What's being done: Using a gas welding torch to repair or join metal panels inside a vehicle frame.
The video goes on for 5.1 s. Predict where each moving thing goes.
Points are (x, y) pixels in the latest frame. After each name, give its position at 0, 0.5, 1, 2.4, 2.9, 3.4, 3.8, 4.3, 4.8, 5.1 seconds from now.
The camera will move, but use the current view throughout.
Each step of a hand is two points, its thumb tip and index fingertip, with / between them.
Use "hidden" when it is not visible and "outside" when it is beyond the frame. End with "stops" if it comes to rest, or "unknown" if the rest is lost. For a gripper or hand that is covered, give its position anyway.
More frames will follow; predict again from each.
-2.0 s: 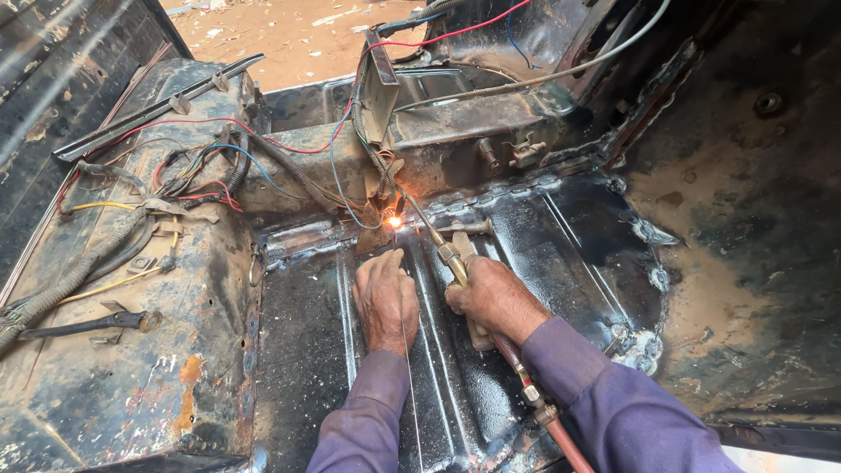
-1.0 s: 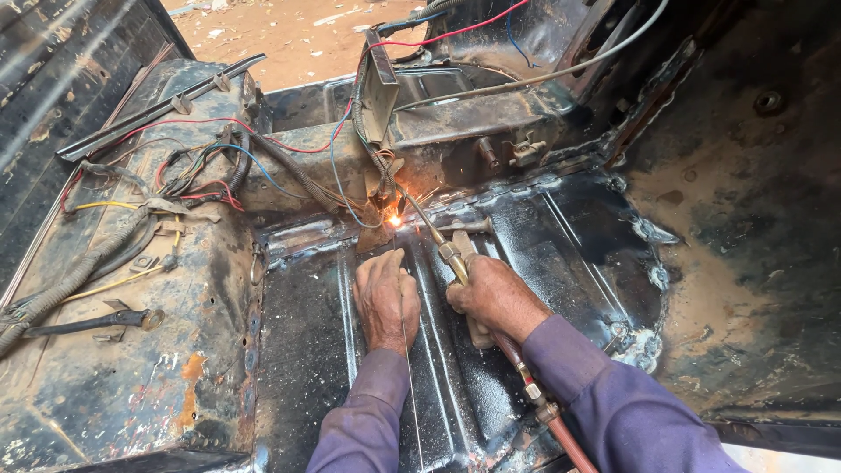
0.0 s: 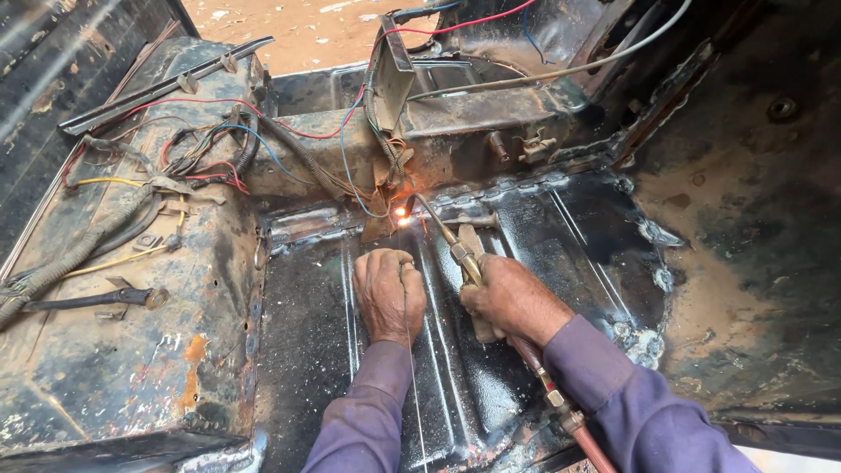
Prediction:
brass gas welding torch with red hose: (468, 263) (468, 265) (468, 268) (473, 297) (440, 326) (393, 367) (340, 413) (349, 416) (356, 418) (358, 414)
thin metal filler rod: (409, 342) (411, 344) (413, 346) hidden hidden hidden (291, 452) (296, 458) (304, 464) (309, 460)
wooden-handled hammer: (470, 242) (470, 242) (470, 242) (470, 242) (470, 242) (467, 234) (392, 231) (424, 209) (412, 235) (415, 228)
left hand: (409, 268)/(408, 262) (407, 269)/(407, 267) (407, 268)/(405, 268) (395, 304)/(409, 307) unknown
right hand: (465, 294)/(476, 294) (467, 297)/(476, 291) (467, 299)/(476, 296) (470, 340)/(482, 322) unknown

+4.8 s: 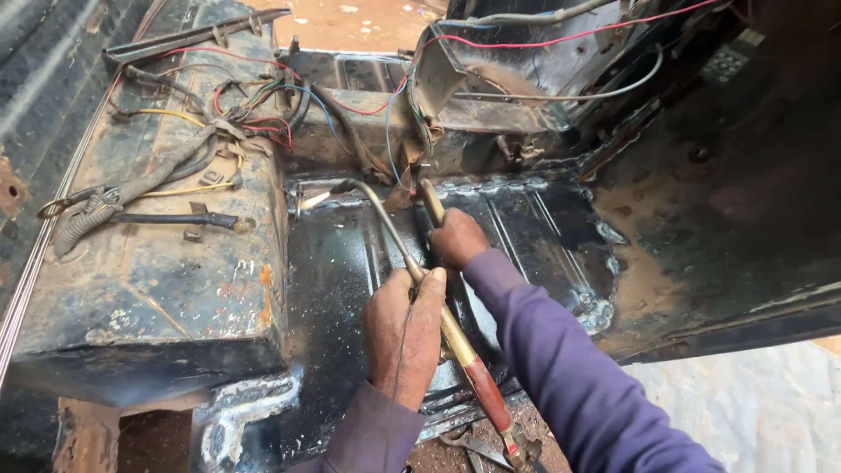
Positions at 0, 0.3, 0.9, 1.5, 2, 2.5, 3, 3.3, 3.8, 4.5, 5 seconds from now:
brass gas welding torch with red hose: (444, 319) (444, 317) (470, 311) (508, 222) (498, 214) stops
thin metal filler rod: (401, 352) (403, 350) (440, 347) (467, 345) (461, 313) (457, 308) (447, 310) stops
wooden-handled hammer: (434, 206) (435, 201) (572, 231) stops
left hand: (440, 272)/(438, 289) (440, 272)/(439, 288) (474, 279)/(471, 293) (462, 253)/(457, 242) (457, 241)/(445, 223) (454, 242)/(446, 226) (446, 242)/(441, 226) stops
right hand: (430, 234)/(443, 229) (434, 230)/(446, 229) (487, 343)/(482, 344) (498, 241)/(508, 250) (488, 234)/(501, 242) (487, 235)/(499, 242) (486, 240)/(497, 243) stops

